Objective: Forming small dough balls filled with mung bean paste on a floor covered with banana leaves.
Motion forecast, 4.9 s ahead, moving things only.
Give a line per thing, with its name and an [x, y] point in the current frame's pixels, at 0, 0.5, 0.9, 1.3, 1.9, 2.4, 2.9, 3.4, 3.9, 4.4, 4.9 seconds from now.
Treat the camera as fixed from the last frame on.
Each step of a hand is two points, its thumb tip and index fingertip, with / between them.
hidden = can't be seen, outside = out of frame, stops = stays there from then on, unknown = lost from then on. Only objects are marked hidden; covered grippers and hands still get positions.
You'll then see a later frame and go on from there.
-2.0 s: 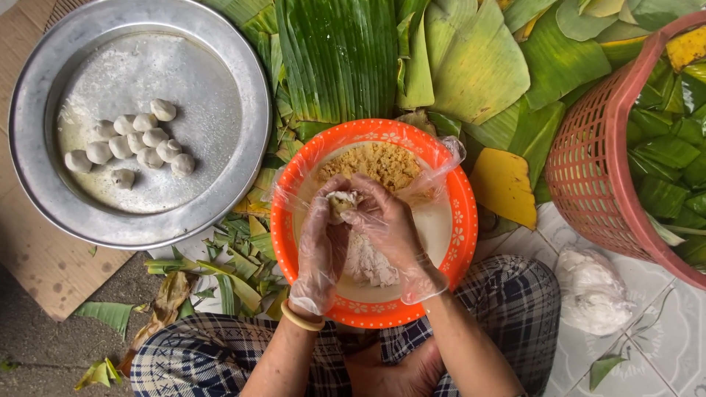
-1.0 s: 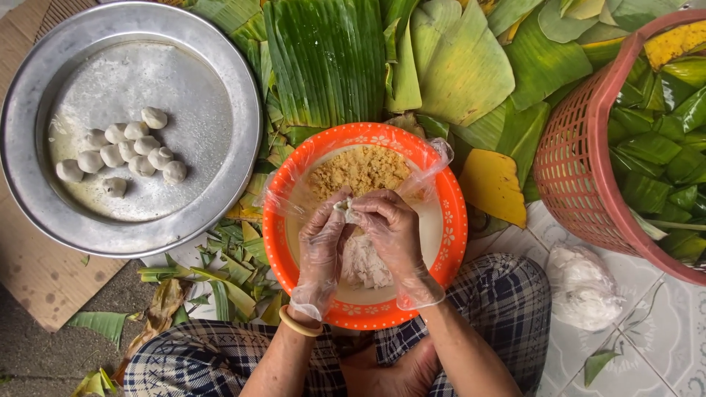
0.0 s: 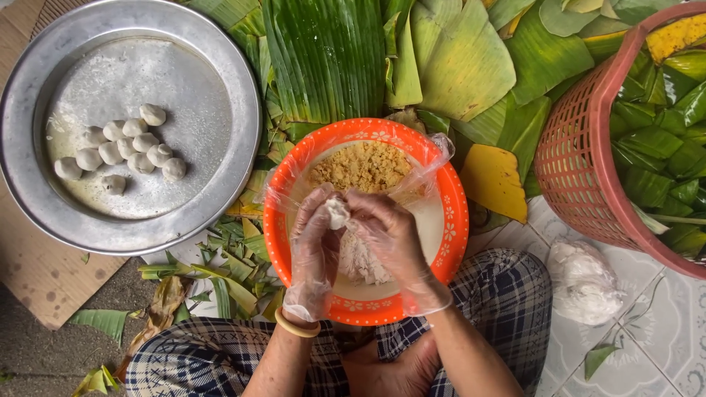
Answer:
round metal tray: [129, 125] [129, 125] [129, 125] [129, 125] [129, 125] [129, 125] [132, 141] [164, 181] stops
white dough ball: [336, 212] [362, 217] [380, 221] [354, 212] [318, 200] [289, 189] [87, 120] stops
white dough ball: [152, 114] [152, 114] [152, 114] [152, 114] [152, 114] [152, 114] [152, 114] [162, 150] [121, 141] stops
left hand: [324, 206]/[325, 193] [308, 205]/[349, 182] [287, 196]/[305, 172] [330, 206]/[305, 161] [318, 212]/[287, 171] [215, 189]/[211, 168] [206, 221]/[202, 196] [170, 169]/[153, 142] [171, 185]/[171, 163] [150, 197]/[145, 168] [133, 164]/[125, 150]
right hand: [349, 221]/[346, 198] [341, 219]/[352, 179] [390, 188]/[372, 217] [365, 226]/[337, 207] [350, 224]/[326, 199] [305, 160]/[290, 172] [292, 264]/[281, 221] [341, 325]/[327, 313] [337, 325]/[323, 308] [351, 313]/[334, 286] [360, 279]/[346, 261]

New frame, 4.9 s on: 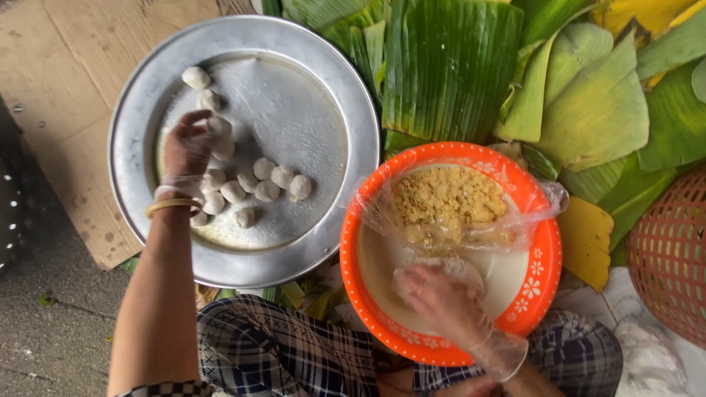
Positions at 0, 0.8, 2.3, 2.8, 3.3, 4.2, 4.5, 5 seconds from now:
white dough ball: hidden hidden [414, 231] [431, 234] [426, 238] [378, 198] [383, 201] [402, 217]
left hand: [216, 129]/[210, 113] [273, 132]/[254, 102] [419, 227]/[432, 206] [434, 236]/[444, 215] [424, 232]/[433, 219] [383, 201]/[387, 183] [381, 198]/[391, 185] [399, 211]/[410, 202]
right hand: [410, 296]/[398, 273] [407, 295]/[402, 293] [454, 268]/[457, 258] [448, 253]/[448, 236] [449, 254]/[458, 247] [473, 234]/[484, 215] [434, 263]/[432, 257] [422, 275]/[425, 274]

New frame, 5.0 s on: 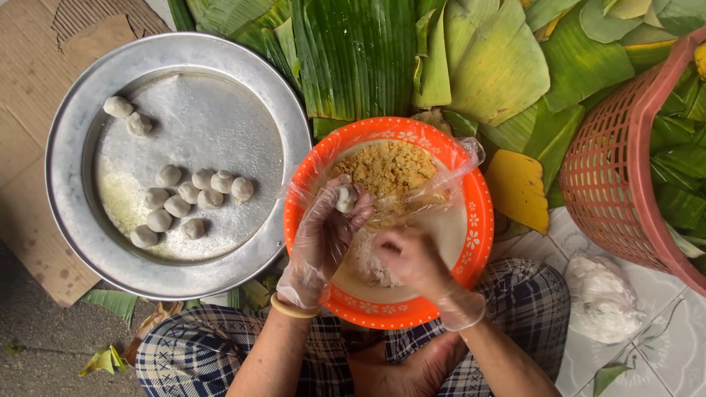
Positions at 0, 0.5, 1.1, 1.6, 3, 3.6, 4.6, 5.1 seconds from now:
white dough ball: [139, 124] [139, 124] [139, 124] [139, 124] [139, 124] [139, 124] [139, 124] [165, 126]
white dough ball: [345, 198] [361, 209] [349, 223] [319, 207] [335, 229] [306, 224] [325, 267] hidden
left hand: [334, 191]/[345, 181] [349, 199]/[363, 189] [218, 223]/[218, 204] [248, 173]/[249, 169] [280, 198]/[293, 169] [233, 183]/[237, 155] [149, 146]/[140, 122] [185, 149]/[155, 110]
right hand: [378, 252]/[380, 250] [366, 211]/[377, 200] [345, 182]/[340, 217] [309, 206]/[298, 202] [340, 186]/[331, 223] [311, 187]/[298, 202] [322, 228]/[321, 258] [303, 250]/[290, 227]

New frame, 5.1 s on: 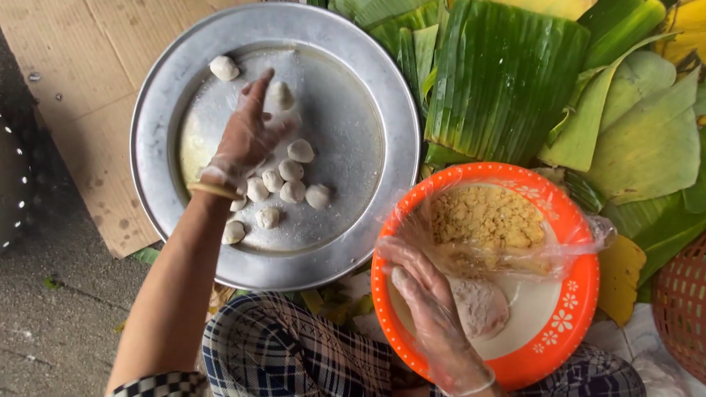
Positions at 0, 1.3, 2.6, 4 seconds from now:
white dough ball: [280, 96] [256, 147] stops
left hand: [287, 124]/[273, 76] [302, 191]/[314, 174] [295, 156]/[280, 107] [455, 240]/[453, 224]
right hand: [396, 278]/[383, 246] [384, 351]/[379, 343] [412, 270]/[400, 214] [459, 265]/[479, 233]

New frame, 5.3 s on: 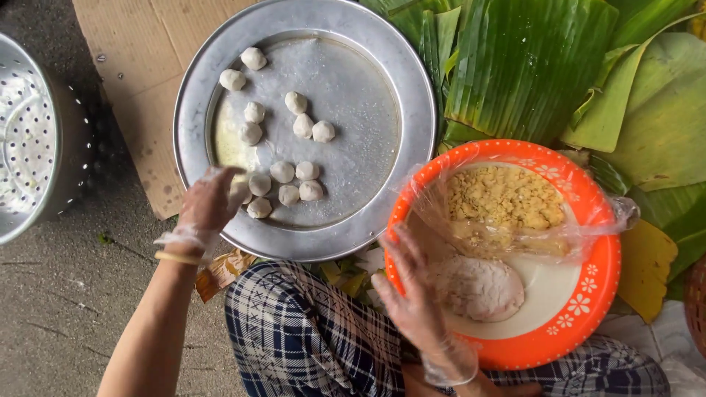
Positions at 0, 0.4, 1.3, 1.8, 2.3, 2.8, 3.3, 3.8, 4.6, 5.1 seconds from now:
white dough ball: [238, 185] [222, 131] [222, 131] [222, 131] [222, 131] [222, 131] hidden hidden hidden hidden
white dough ball: hidden [258, 204] [298, 152] [411, 181] [413, 154] [404, 194] [342, 182] stops
left hand: [250, 192]/[244, 167] [242, 172]/[243, 144] [285, 138]/[294, 128] [385, 168]/[410, 161] [369, 152]/[421, 130] [378, 156]/[371, 121] [257, 127]/[240, 94] [267, 134]/[245, 103] [285, 148]/[277, 127] [273, 117]/[277, 105]
right hand: [373, 275]/[381, 234] [360, 283]/[360, 250] [370, 245]/[372, 218] [399, 189]/[400, 165] [411, 162]/[407, 127] [412, 159]/[392, 176] [377, 199]/[378, 154] [354, 242]/[347, 226] [354, 244]/[349, 233] [356, 246]/[351, 238]

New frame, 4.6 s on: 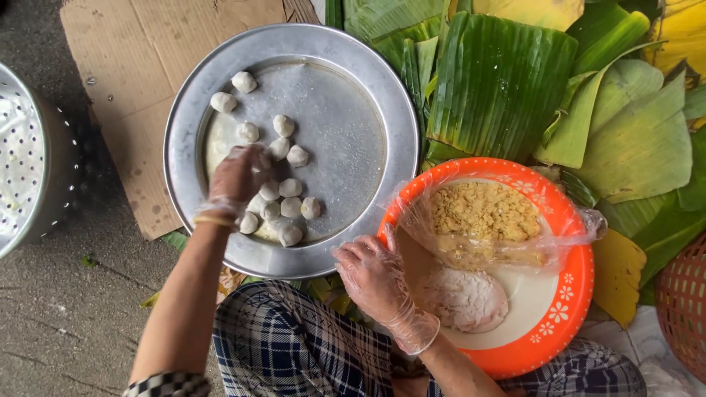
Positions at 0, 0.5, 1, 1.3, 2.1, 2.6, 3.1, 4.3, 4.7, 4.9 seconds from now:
white dough ball: [260, 161] [265, 150] [339, 163] [360, 174] hidden hidden hidden hidden hidden hidden
left hand: [266, 170]/[258, 149] [253, 141]/[257, 129] [346, 161]/[335, 141] [353, 175]/[352, 154] [386, 187]/[392, 178] [440, 257]/[438, 259] [429, 246]/[436, 246] [460, 261]/[460, 239] stops
right hand: [336, 263]/[331, 252] [338, 265]/[333, 257] [372, 205]/[374, 171] [366, 183]/[370, 162] [464, 314]/[450, 283] [420, 281]/[438, 260] [419, 297]/[418, 296] [458, 269]/[465, 246] [466, 275]/[470, 247] [458, 263]/[464, 254]

